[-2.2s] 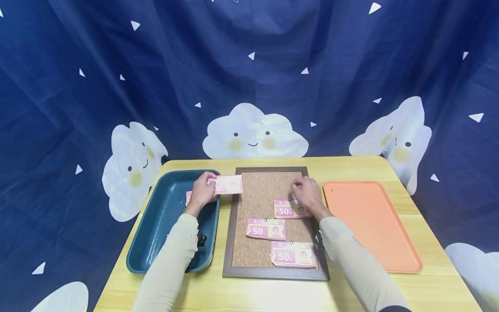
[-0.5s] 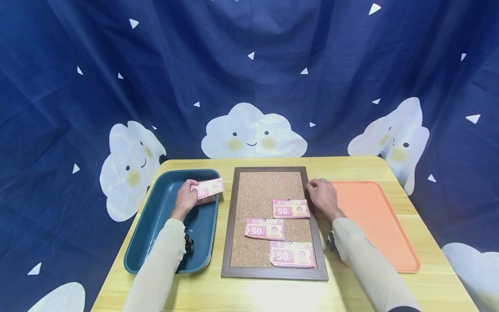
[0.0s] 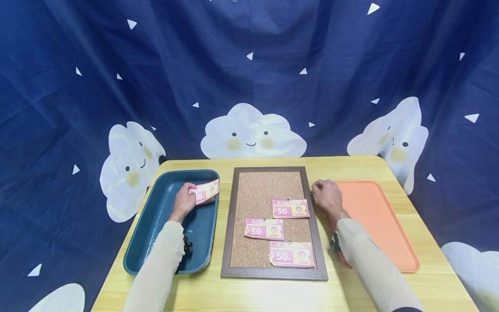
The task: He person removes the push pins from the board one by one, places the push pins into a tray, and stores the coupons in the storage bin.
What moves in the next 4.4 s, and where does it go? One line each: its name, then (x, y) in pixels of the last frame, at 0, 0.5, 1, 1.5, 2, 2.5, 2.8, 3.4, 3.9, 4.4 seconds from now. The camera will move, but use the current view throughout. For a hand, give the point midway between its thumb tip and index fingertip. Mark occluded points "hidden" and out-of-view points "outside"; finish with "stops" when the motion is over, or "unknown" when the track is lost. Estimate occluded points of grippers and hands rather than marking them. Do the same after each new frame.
small metal push pin: (313, 187) (319, 188) (324, 190) (327, 192) (327, 193) (327, 192) hidden hidden hidden hidden
left hand: (191, 191) (188, 193) (187, 197) (189, 198) (190, 200) (189, 197) (190, 192) (195, 187) (195, 184) (202, 180)
right hand: (313, 186) (320, 189) (325, 189) (329, 190) (330, 191) (329, 190) (328, 189) (325, 186) (322, 183) (317, 182)

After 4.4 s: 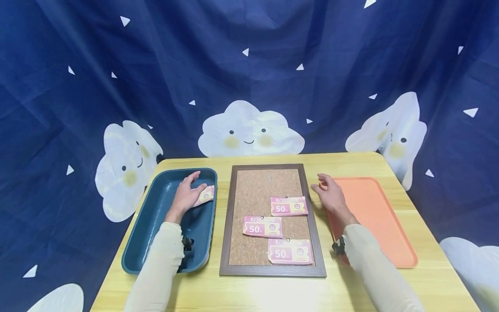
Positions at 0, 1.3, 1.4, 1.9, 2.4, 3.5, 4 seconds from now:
left hand: (200, 178) (226, 176) (229, 177) (239, 181) (247, 187) (267, 197) (273, 200)
right hand: (315, 179) (299, 185) (297, 186) (292, 187) (289, 189) (286, 194) (285, 195)

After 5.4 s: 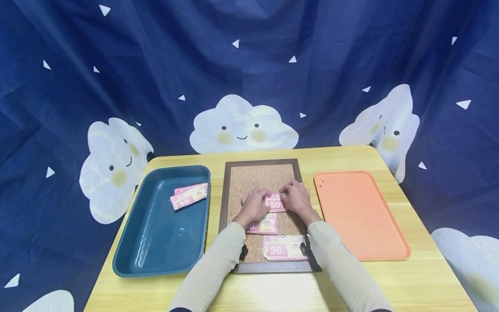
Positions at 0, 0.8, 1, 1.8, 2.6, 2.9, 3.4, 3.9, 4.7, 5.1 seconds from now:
pink 50 coupon: (280, 203) (280, 203) (280, 203) (279, 203) (280, 203) (280, 203) (279, 200) (278, 198) (271, 190) (260, 181)
small metal push pin: (281, 193) (280, 193) (280, 193) (280, 193) (281, 193) (280, 193) (282, 191) (285, 189) (293, 187) (298, 188)
left hand: (270, 202) (270, 202) (270, 202) (269, 201) (270, 202) (270, 202) (267, 199) (266, 196) (257, 186) (244, 179)
right hand: (280, 194) (280, 195) (280, 194) (280, 194) (281, 193) (280, 193) (281, 191) (285, 190) (294, 186) (298, 188)

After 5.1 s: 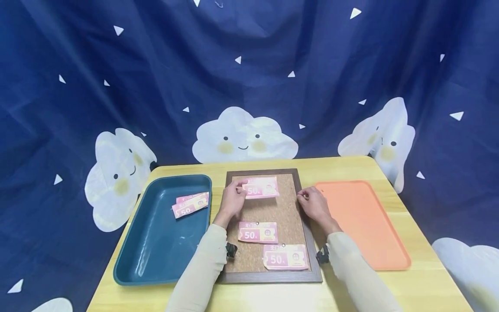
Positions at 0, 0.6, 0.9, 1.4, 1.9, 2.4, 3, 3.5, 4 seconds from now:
pink 50 coupon: (260, 188) (249, 186) (244, 186) (228, 185) (220, 186) (208, 188) (197, 192) (192, 193) (189, 197)
small metal push pin: (298, 196) (305, 198) (308, 197) (314, 200) (316, 202) (316, 202) (318, 201) (320, 199) (323, 199)
left hand: (245, 187) (234, 185) (228, 185) (212, 185) (204, 186) (191, 188) (180, 193) (175, 196) (172, 200)
right hand: (298, 196) (305, 197) (308, 198) (314, 202) (316, 203) (316, 203) (317, 203) (321, 200) (325, 200)

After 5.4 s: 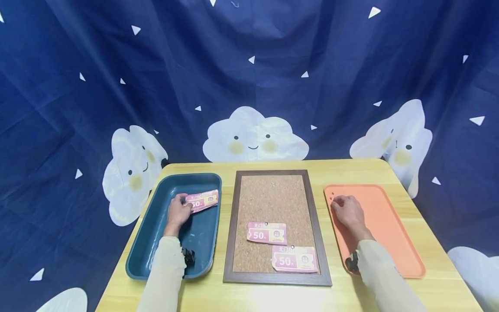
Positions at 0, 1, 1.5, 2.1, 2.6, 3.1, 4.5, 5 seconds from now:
left hand: (185, 201) (197, 190) (206, 190) (216, 192) (223, 196) (232, 201) (249, 217) (253, 226)
right hand: (334, 202) (329, 195) (323, 195) (315, 195) (308, 195) (300, 199) (276, 212) (269, 220)

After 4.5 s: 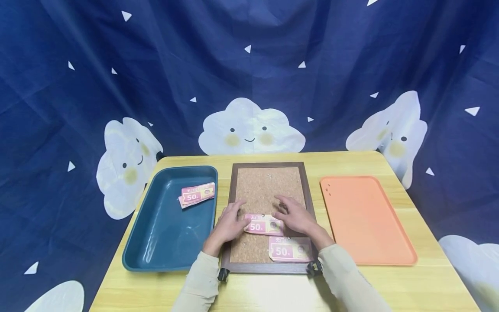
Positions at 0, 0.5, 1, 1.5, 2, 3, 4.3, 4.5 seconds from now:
left hand: (246, 210) (250, 218) (250, 220) stops
right hand: (273, 205) (266, 213) stops

